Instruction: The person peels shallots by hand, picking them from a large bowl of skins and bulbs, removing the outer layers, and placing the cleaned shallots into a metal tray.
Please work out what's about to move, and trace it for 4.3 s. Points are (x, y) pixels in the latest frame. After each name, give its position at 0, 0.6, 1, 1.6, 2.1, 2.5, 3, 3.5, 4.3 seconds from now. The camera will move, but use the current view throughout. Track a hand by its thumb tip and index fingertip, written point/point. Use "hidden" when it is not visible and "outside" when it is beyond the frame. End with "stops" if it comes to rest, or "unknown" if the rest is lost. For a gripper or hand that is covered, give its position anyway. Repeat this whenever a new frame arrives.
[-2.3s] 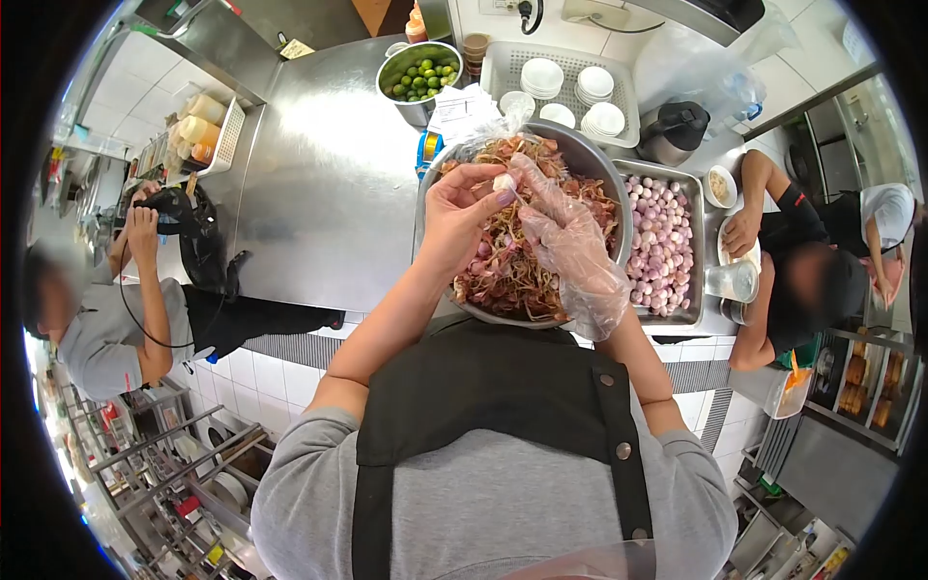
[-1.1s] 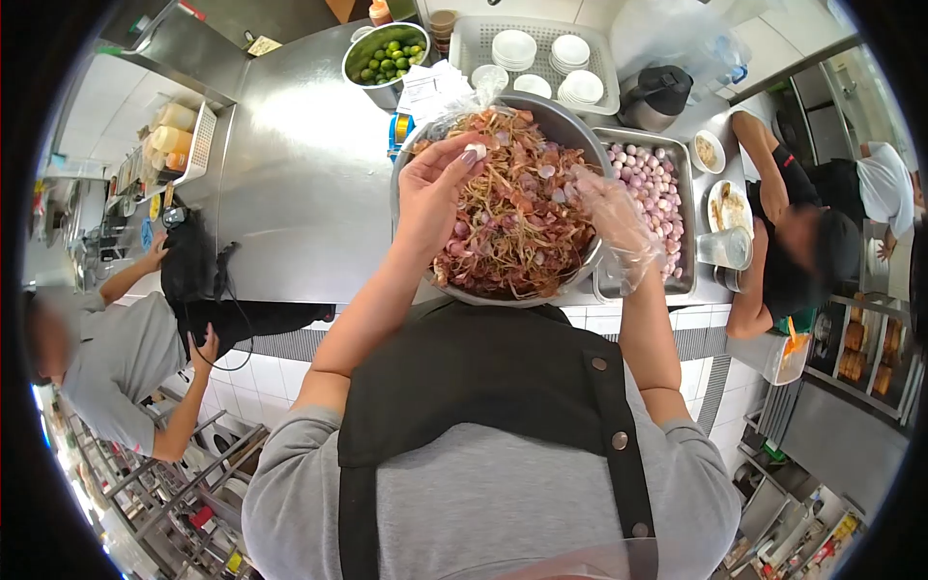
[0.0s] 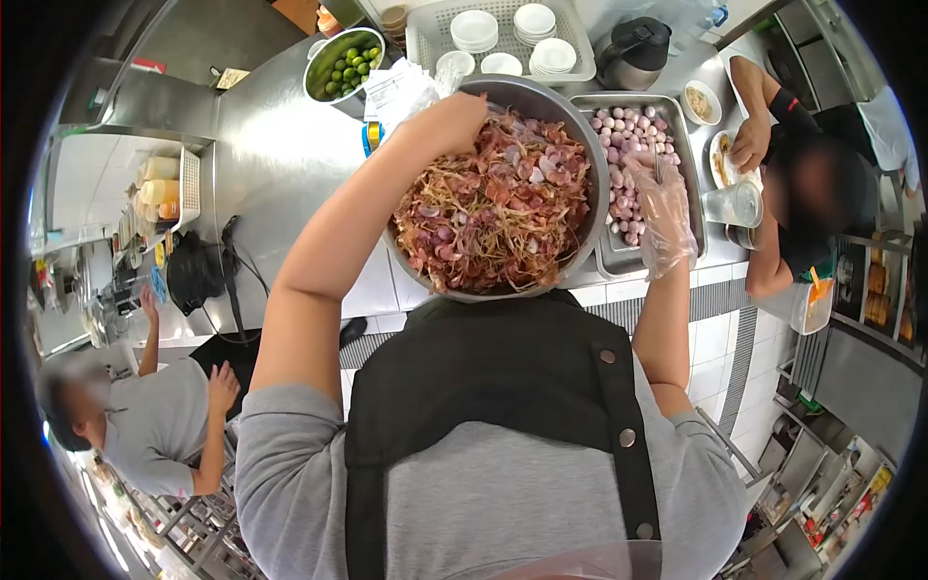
pink-purple shallot: hidden hidden hidden (477, 140) (479, 155) (473, 160) (470, 157) (487, 152) (442, 154)
left hand: (463, 137)/(467, 131) (452, 147)/(455, 144) (482, 132)/(485, 118) (474, 154)/(475, 128) (475, 180)/(477, 137) (470, 172)/(470, 151) (473, 171)/(470, 147) (463, 165)/(463, 146) (447, 157)/(442, 143)
right hand: (635, 158)/(633, 151) (518, 179)/(501, 169) (528, 204)/(510, 180) (527, 165)/(517, 135) (488, 172)/(490, 136) (480, 178)/(476, 147) (489, 169)/(472, 148) (497, 157)/(485, 133) (513, 143)/(503, 132)

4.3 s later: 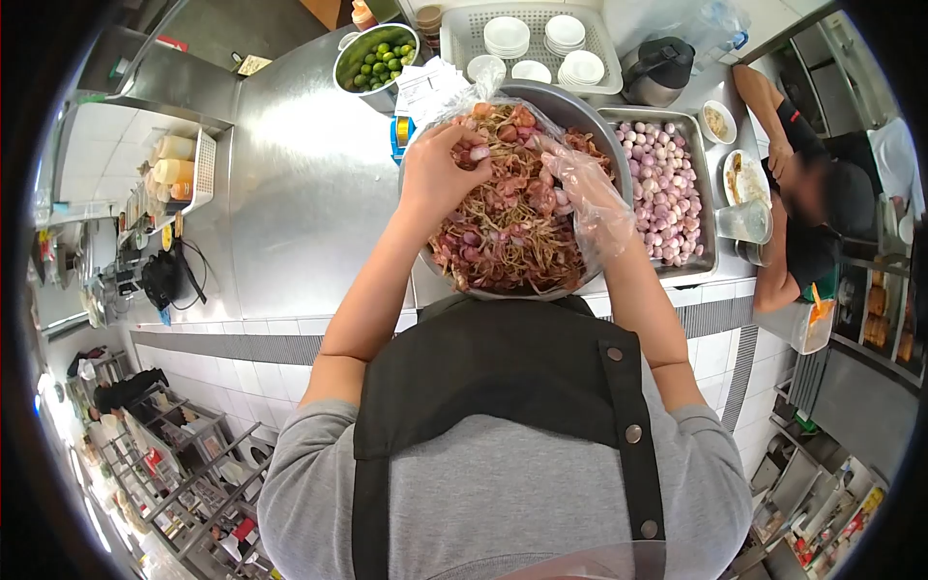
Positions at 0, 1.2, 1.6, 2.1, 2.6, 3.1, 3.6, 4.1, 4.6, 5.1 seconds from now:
pink-purple shallot: (478, 152) (484, 153) (499, 160) (501, 155) (491, 156) (501, 160) (504, 154) (502, 152) (488, 144) (514, 147)
left hand: (483, 156)/(478, 142) (478, 153)/(478, 144) (496, 163)/(493, 148) (505, 158)/(495, 151) (485, 149)/(487, 149) (502, 161)/(497, 152) (500, 163)/(498, 146) (508, 160)/(501, 146) (496, 160)/(490, 131) (509, 157)/(508, 129)
right hand: (549, 148)/(536, 137) (508, 164)/(494, 140) (516, 161)/(498, 151) (520, 165)/(502, 147) (509, 163)/(495, 146) (525, 157)/(504, 146) (524, 151)/(508, 143) (537, 146)/(522, 144) (548, 154)/(539, 119) (527, 177)/(521, 132)

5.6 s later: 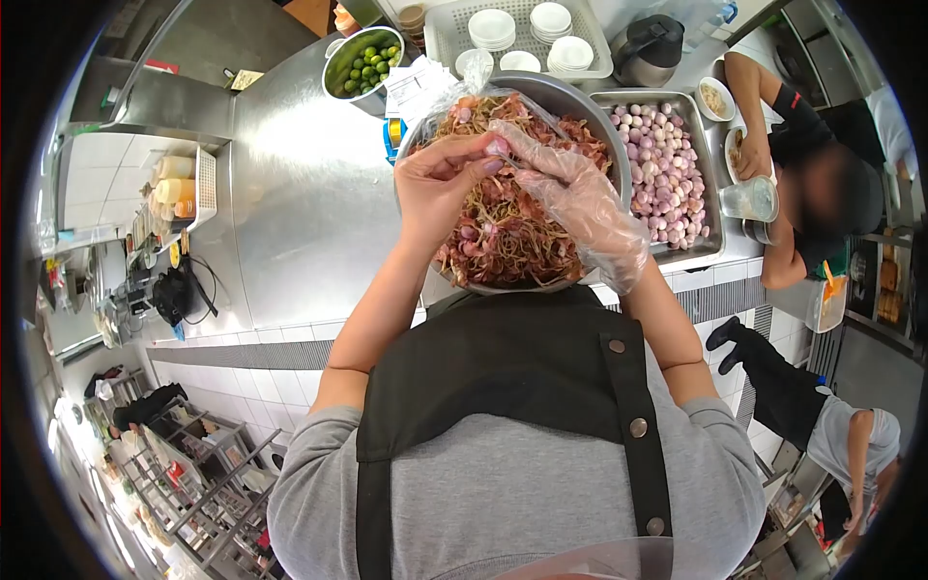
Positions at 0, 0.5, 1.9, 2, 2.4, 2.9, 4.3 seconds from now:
right hand: (518, 176)/(500, 134) (530, 157)/(513, 122) (541, 143)/(524, 120) (540, 144)/(527, 120) (520, 172)/(511, 125) (529, 164)/(510, 140) (544, 143)/(528, 121)

